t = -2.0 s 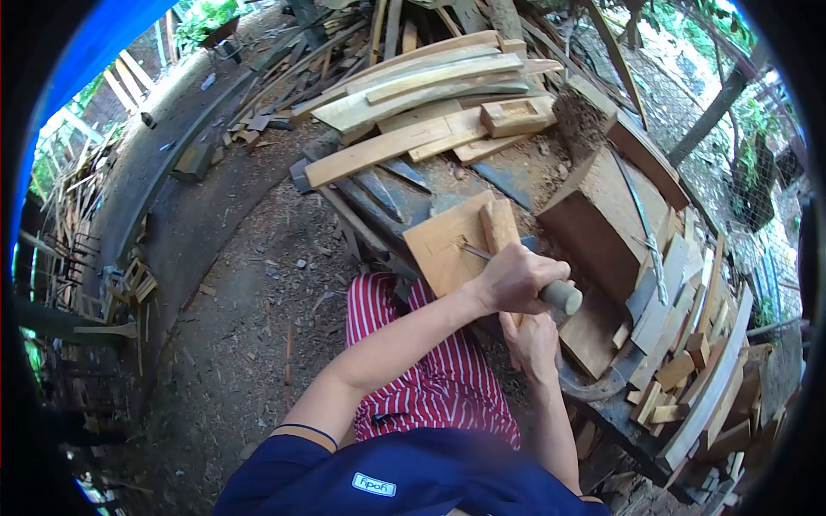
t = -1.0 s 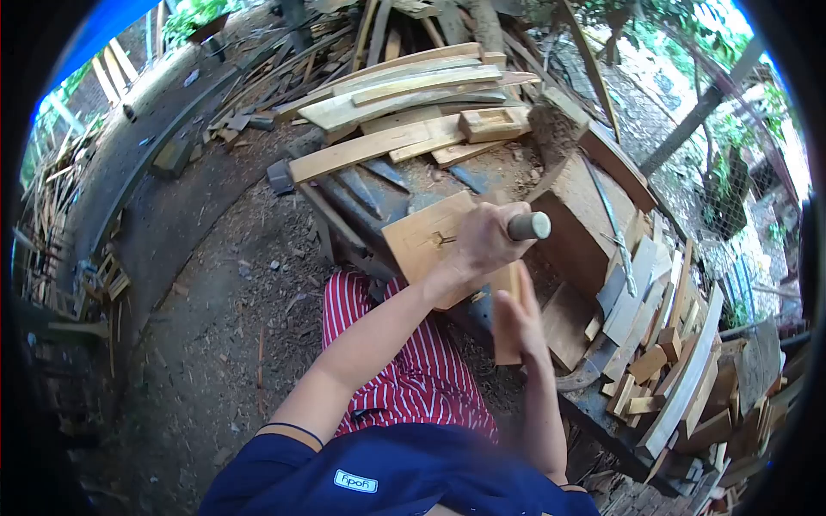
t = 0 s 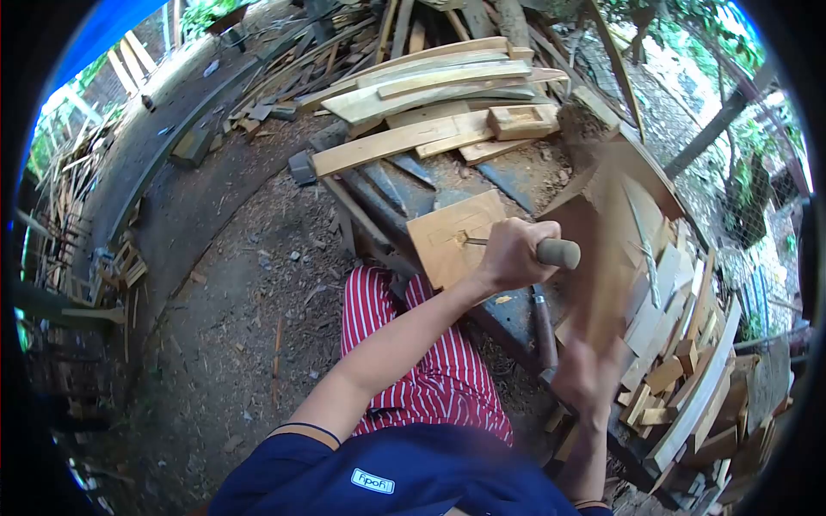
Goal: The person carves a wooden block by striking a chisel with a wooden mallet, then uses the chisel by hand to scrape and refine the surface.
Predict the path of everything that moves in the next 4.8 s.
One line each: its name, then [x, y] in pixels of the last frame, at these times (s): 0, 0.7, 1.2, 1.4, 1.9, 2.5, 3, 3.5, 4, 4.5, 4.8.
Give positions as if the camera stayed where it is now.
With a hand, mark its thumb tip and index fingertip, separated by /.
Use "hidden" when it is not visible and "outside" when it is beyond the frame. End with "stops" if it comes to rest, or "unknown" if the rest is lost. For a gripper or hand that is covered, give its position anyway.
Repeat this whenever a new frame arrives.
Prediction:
wooden-handled chisel: [524, 248] [534, 282] [501, 311] [445, 227] [469, 202] [526, 212] [538, 241] [528, 232] [449, 183] [466, 190] [475, 190]
long wooden mallet stick: [603, 264] [509, 271] [513, 272] [513, 275] [514, 277] [568, 278] [672, 257] [614, 261] [508, 272] stops
left hand: [560, 257]/[547, 249] [570, 287]/[558, 284] [529, 320]/[519, 318] [477, 202]/[468, 217] [497, 175]/[490, 198] [558, 201]/[550, 194] [568, 243]/[565, 232] [561, 230]/[556, 221] [474, 148]/[466, 164] [493, 163]/[483, 178] [507, 173]/[496, 190]
right hand: [573, 331]/[616, 276] [508, 309]/[521, 296] [510, 317]/[537, 269] [508, 313]/[537, 269] [507, 313]/[538, 270] [561, 308]/[591, 264] [653, 308]/[705, 252] [601, 305]/[642, 252] [507, 314]/[534, 265] stops

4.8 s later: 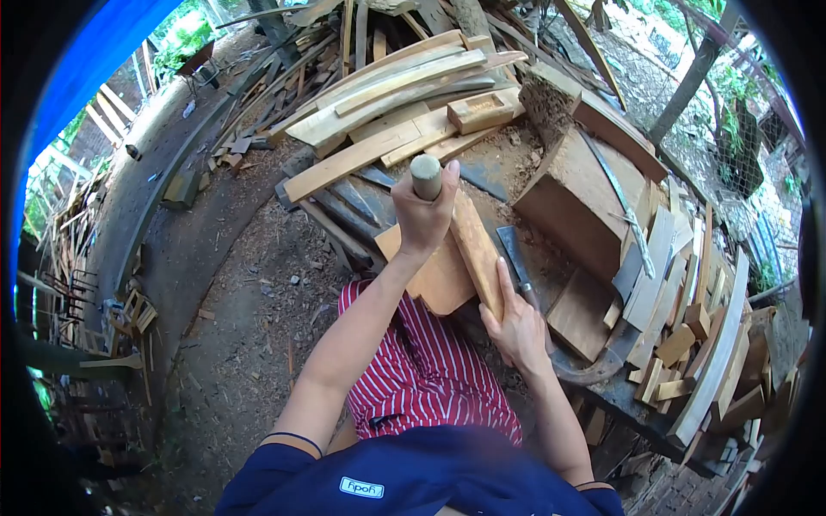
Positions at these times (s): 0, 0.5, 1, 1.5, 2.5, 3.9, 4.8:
wooden-handled chisel: [426, 191] [477, 233] [486, 256] [415, 179] [452, 197] [486, 250] [416, 178]
long wooden mallet stick: [480, 261] [586, 246] [598, 272] [490, 278] [487, 278] [553, 260] [477, 265]
left hand: [454, 168]/[448, 187] [509, 220]/[496, 224] [524, 262]/[516, 257] [442, 153]/[438, 173] [481, 186]/[471, 193] [528, 262]/[519, 254] [439, 159]/[433, 172]
right hand: [489, 313]/[510, 259] [569, 295]/[611, 247] [546, 341]/[604, 272] [487, 309]/[519, 258] [485, 311]/[510, 262] [535, 336]/[590, 269] [479, 310]/[505, 258]

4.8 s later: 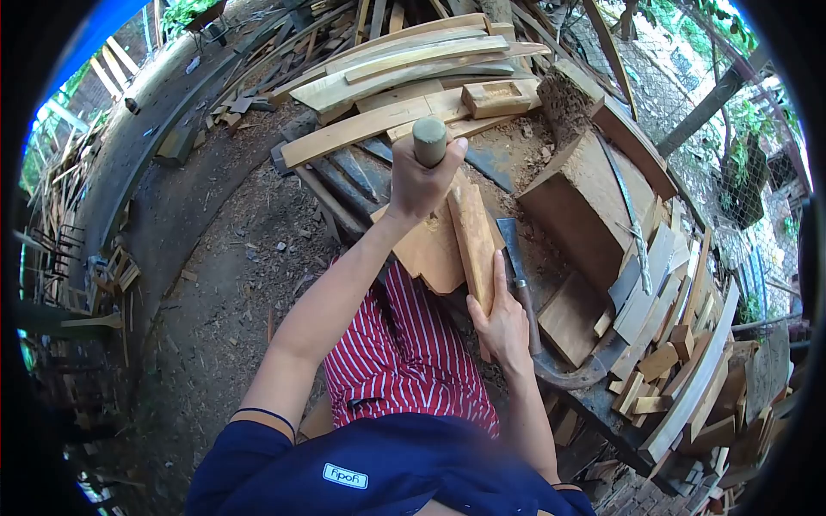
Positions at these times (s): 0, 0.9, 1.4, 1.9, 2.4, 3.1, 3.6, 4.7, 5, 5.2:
wooden-handled chisel: [429, 157] [501, 211] [496, 205] [498, 205] [491, 201] [494, 210] [402, 155] [479, 180] [491, 196] [490, 201]
long wooden mallet stick: [476, 255] [474, 269] [474, 270] [475, 269] [665, 244] [573, 236] [483, 259] [629, 254] [586, 216] [564, 211]
left hand: [456, 140]/[447, 154] [541, 212]/[531, 190] [528, 205]/[522, 185] [531, 204]/[524, 186] [526, 193]/[514, 185] [532, 208]/[525, 196] [424, 130]/[423, 149] [515, 168]/[495, 161] [528, 187]/[519, 171] [532, 193]/[522, 175]
right hand: [473, 302]/[506, 252] [471, 300]/[504, 254] [471, 298]/[505, 251] [472, 300]/[506, 253] [605, 308]/[657, 250] [553, 292]/[609, 233] [475, 294]/[511, 248] [602, 293]/[594, 266] [581, 289]/[629, 205] [569, 285]/[629, 212]

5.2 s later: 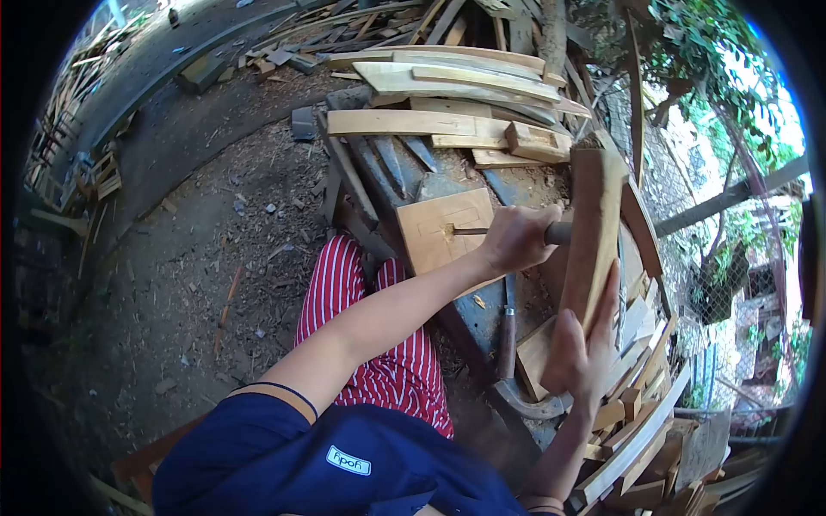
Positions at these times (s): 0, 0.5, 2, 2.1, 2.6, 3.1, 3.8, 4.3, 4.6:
wooden-handled chisel: [519, 232] [455, 160] [472, 208] [465, 204] [451, 192] [458, 207] [441, 218] [429, 226] [424, 189]
long wooden mallet stick: [589, 261] [490, 282] [482, 282] [482, 279] [483, 275] [480, 275] [479, 272] [526, 266] [485, 287]
left hand: [556, 238]/[554, 219] [487, 146]/[478, 161] [502, 213]/[484, 211] [495, 206]/[477, 204] [450, 151]/[454, 179] [475, 185]/[464, 200] [459, 281]/[459, 237] [451, 199]/[445, 213] [434, 148]/[427, 175]
right hand: [577, 320]/[637, 275] [479, 310]/[520, 276] [466, 315]/[509, 282] [467, 315]/[510, 282] [466, 317]/[506, 281] [466, 318]/[507, 281] [479, 368]/[531, 289] [499, 338]/[557, 282] [471, 315]/[510, 286]

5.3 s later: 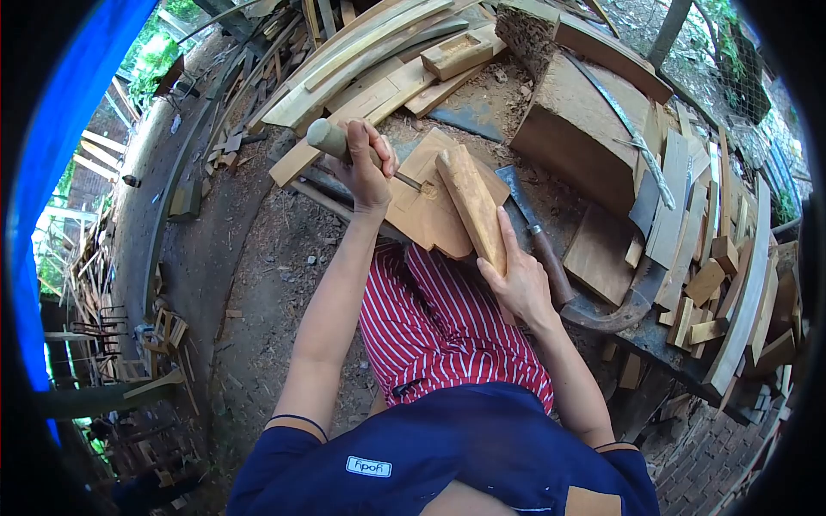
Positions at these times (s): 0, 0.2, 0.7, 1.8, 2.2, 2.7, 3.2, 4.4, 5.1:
wooden-handled chisel: [361, 155] [361, 154] [361, 157] [334, 166] [363, 141] [385, 135] [375, 136] [343, 154] [396, 118]
long wooden mallet stick: [480, 219] [478, 220] [446, 119] [480, 207] [479, 209] [483, 190] [335, 61] [473, 204] [474, 204]
left hand: [351, 122]/[368, 140] [354, 122]/[368, 141] [376, 126]/[372, 144] [316, 127]/[339, 152] [358, 97]/[368, 128] [396, 100]/[391, 115] [396, 114]/[386, 127] [327, 118]/[332, 138] [416, 90]/[412, 103]
right hand: [484, 265]/[507, 209] [485, 265]/[507, 209] [461, 199]/[486, 78] [483, 237]/[504, 182] [482, 244]/[505, 190] [483, 223]/[507, 159] [360, 108]/[333, 23] [476, 239]/[499, 185] [477, 239]/[498, 185]

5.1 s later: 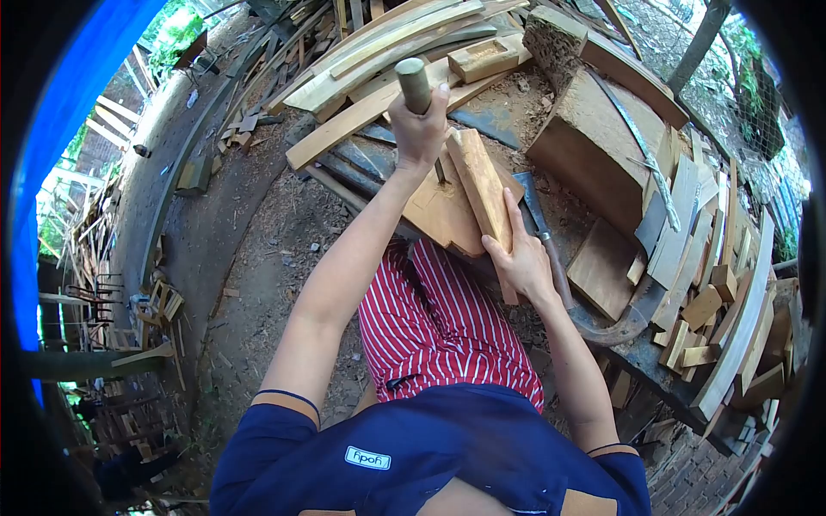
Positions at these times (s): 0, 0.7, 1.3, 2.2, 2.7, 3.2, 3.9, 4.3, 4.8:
wooden-handled chisel: [422, 114] [430, 112] [433, 118] [413, 119] [380, 134] [390, 141] [414, 144] [391, 154] [367, 166]
long wooden mallet stick: [487, 206] [450, 61] [431, 63] [489, 203] [489, 200] [490, 200] [391, 80] [387, 142] [485, 206]
left hand: [444, 88]/[439, 101] [451, 93]/[447, 95] [450, 95]/[448, 97] [427, 86]/[416, 107] [376, 96]/[378, 107] [392, 105]/[390, 124] [426, 123]/[424, 132] [418, 127]/[419, 131] [347, 129]/[351, 147]
right hand: [486, 240]/[512, 190] [449, 80]/[457, 16] [444, 98]/[443, 20] [486, 233]/[519, 190] [485, 232]/[515, 188] [486, 232]/[517, 187] [456, 167]/[429, 26] [449, 213]/[420, 108] [486, 238]/[511, 185]

